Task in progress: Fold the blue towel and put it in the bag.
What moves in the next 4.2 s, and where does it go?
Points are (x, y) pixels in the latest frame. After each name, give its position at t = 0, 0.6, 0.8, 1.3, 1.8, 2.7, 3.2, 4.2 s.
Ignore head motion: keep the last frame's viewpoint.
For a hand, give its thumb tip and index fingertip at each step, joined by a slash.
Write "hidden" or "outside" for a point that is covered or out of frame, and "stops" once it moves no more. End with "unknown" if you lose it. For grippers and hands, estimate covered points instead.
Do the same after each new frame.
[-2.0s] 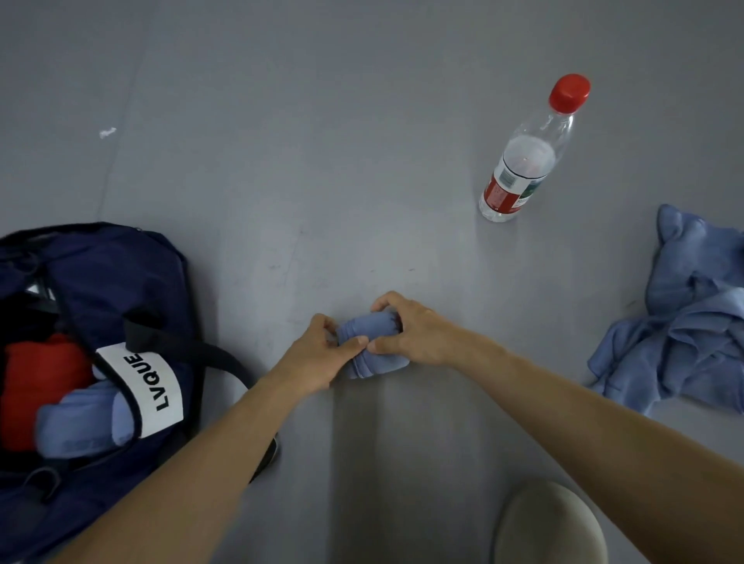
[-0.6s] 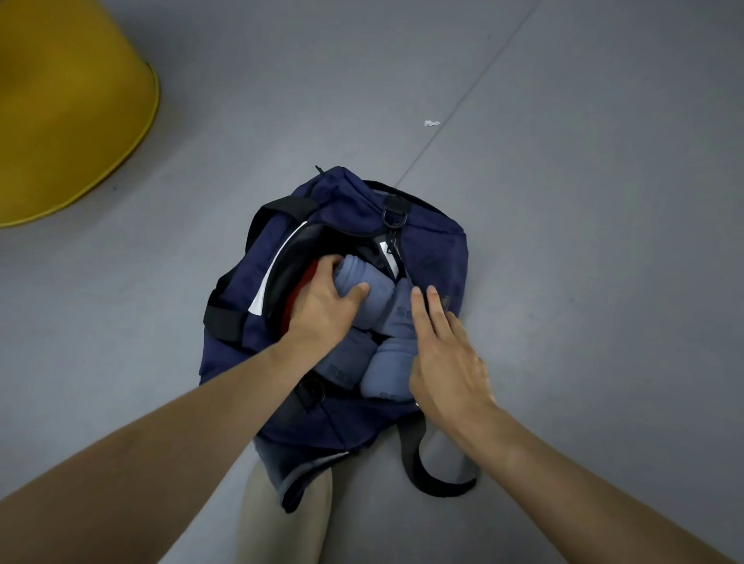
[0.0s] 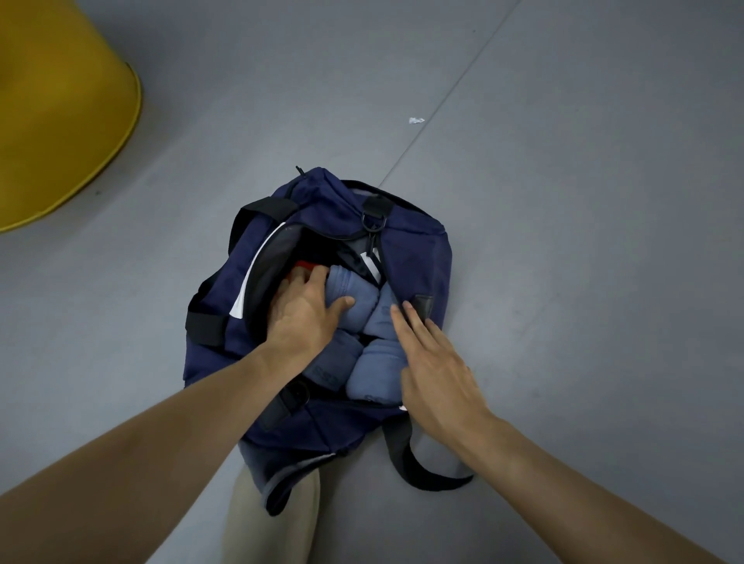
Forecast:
blue towel: (350, 298) (337, 288) stops
left hand: (349, 298)/(325, 277) (557, 363)/(548, 353) (689, 445)/(658, 413) outside outside outside unknown
right hand: (412, 366)/(396, 300) (605, 451)/(608, 381) outside outside outside outside unknown

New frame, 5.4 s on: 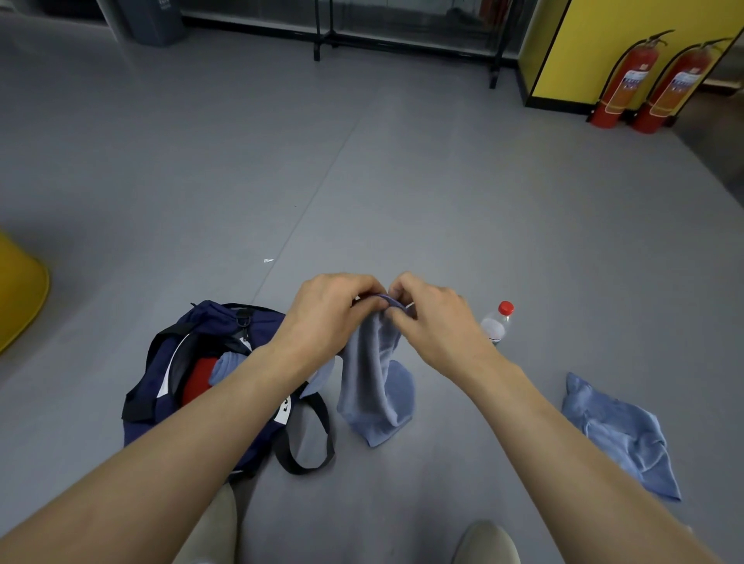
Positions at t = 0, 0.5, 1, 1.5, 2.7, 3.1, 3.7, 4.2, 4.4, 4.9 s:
blue towel: (374, 372) (375, 370) (380, 363) (390, 367) (431, 288) (413, 365) (407, 389) (403, 375) (403, 376) (404, 368)
left hand: (382, 295)/(384, 299) (378, 299)/(383, 303) (360, 296)/(361, 300) (331, 306)/(335, 306) (351, 288)/(350, 284) (345, 419)/(349, 410) (374, 411)/(360, 415) (391, 310)/(392, 308) (387, 304)/(386, 299) (377, 294)/(380, 284)
right hand: (392, 309)/(394, 305) (419, 311)/(408, 303) (427, 296)/(420, 309) (469, 319)/(458, 332) (506, 292)/(503, 294) (454, 431)/(453, 433) (428, 432)/(427, 434) (430, 314)/(429, 314) (428, 310)/(430, 310) (444, 302)/(439, 295)

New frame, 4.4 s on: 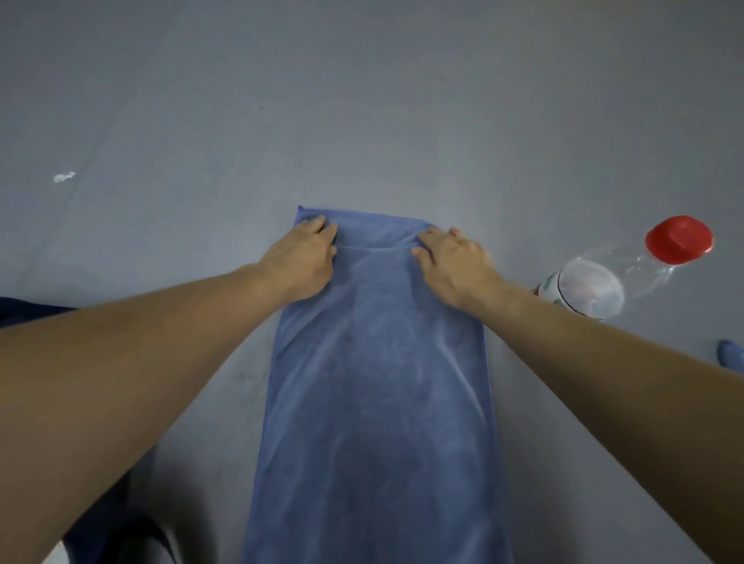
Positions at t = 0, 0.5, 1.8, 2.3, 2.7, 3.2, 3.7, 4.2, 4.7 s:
blue towel: (379, 390) (379, 368) outside outside (387, 547) (394, 531) (389, 496) outside (381, 562)
left hand: (328, 242)/(328, 229) (307, 222)/(312, 198) outside outside/(342, 523) (378, 498)/(356, 406) (319, 401)/(322, 355) (284, 358)/(282, 356) outside (387, 532)/(379, 460)
right hand: (418, 245)/(422, 241) (451, 220)/(438, 205) outside outside/(427, 525) (424, 496)/(432, 417) (466, 420)/(458, 374) (526, 378)/(510, 371) outside outside/(406, 484)

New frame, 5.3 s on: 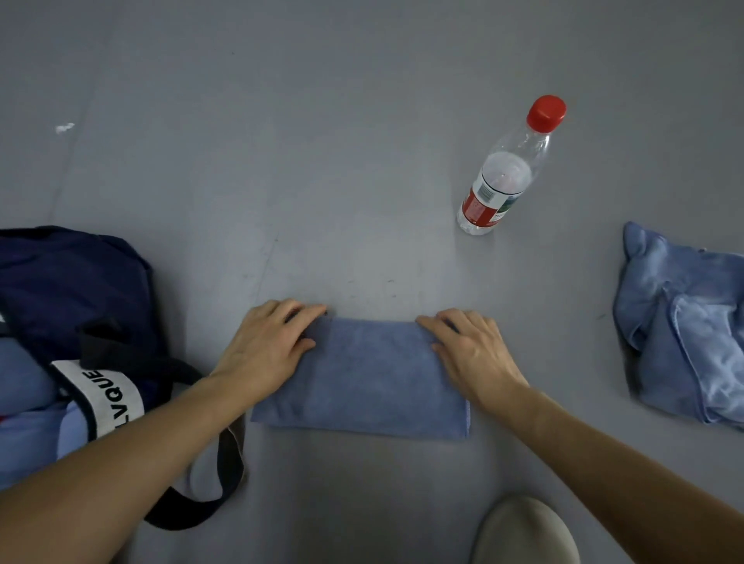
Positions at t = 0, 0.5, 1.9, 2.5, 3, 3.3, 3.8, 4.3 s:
blue towel: (365, 377) (362, 370) (359, 349) (355, 318) (358, 317) (360, 323) (360, 311) (359, 324)
left hand: (307, 341)/(316, 311) (283, 363)/(291, 350) (375, 346)/(375, 302) (360, 341)/(355, 335) (357, 393)/(355, 333) (357, 355)/(354, 340) (356, 321)/(353, 296) (363, 356)/(359, 316)
right hand: (440, 347)/(426, 323) (445, 385)/(439, 374) (382, 425)/(370, 412) (368, 377)/(371, 333) (377, 388)/(372, 331) (379, 365)/(384, 334) (369, 364)/(374, 307) (371, 355)/(363, 302)

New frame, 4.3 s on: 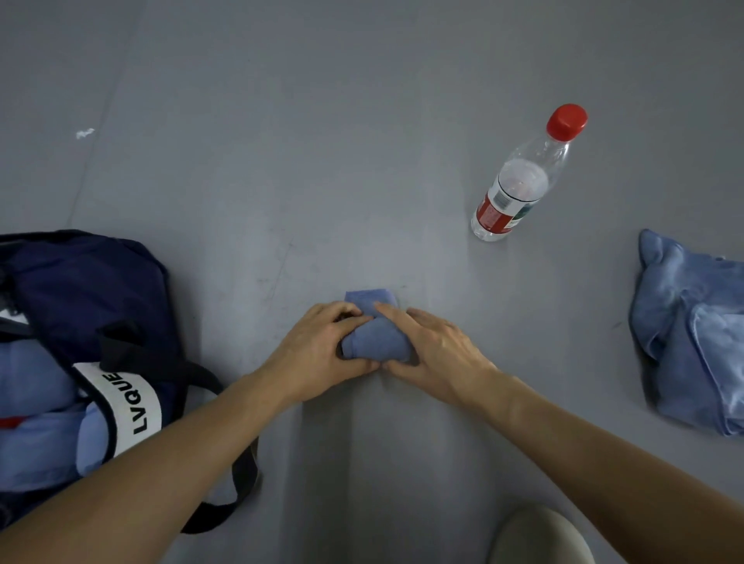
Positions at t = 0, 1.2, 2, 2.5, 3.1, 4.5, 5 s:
blue towel: (375, 330) outside (47, 394) (72, 389) (50, 403) stops
blue towel: (700, 345) (700, 345) (700, 345) (700, 345) (700, 345) outside hidden
left hand: (378, 362)/(373, 322) outside (59, 393)/(13, 344) (64, 380)/(57, 354) (150, 386)/(146, 292) (658, 312)/(688, 248) unknown
right hand: (385, 361)/(378, 308) outside (127, 406)/(61, 341) (130, 416)/(65, 346) (160, 403)/(131, 292) outside unknown

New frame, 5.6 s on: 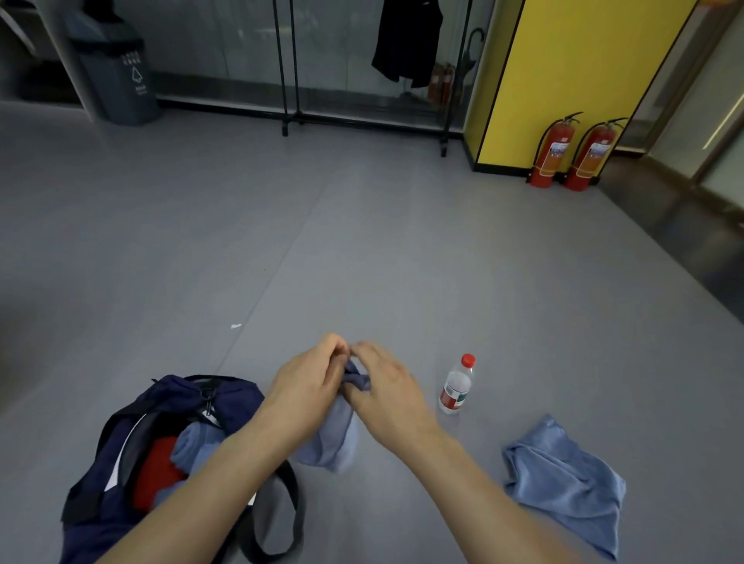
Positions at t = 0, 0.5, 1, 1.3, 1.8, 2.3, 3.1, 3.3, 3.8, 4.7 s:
blue towel: (337, 424) (346, 433) (338, 422) (333, 417) (360, 425) (367, 372) (384, 373) (379, 418) (373, 482) (373, 429)
left hand: (342, 355)/(345, 362) (348, 364)/(351, 364) (320, 341)/(332, 343) (307, 342)/(315, 341) (259, 356)/(272, 354) (285, 295)/(290, 301) (300, 406)/(302, 397) (295, 516)/(309, 485) outside (341, 383)/(337, 366)
right hand: (345, 387)/(340, 364) (357, 379)/(357, 380) (384, 352)/(375, 356) (392, 339)/(386, 348) (448, 366)/(441, 376) (439, 294)/(428, 293) (464, 403)/(453, 395) (448, 498)/(439, 484) outside (396, 406)/(402, 386)

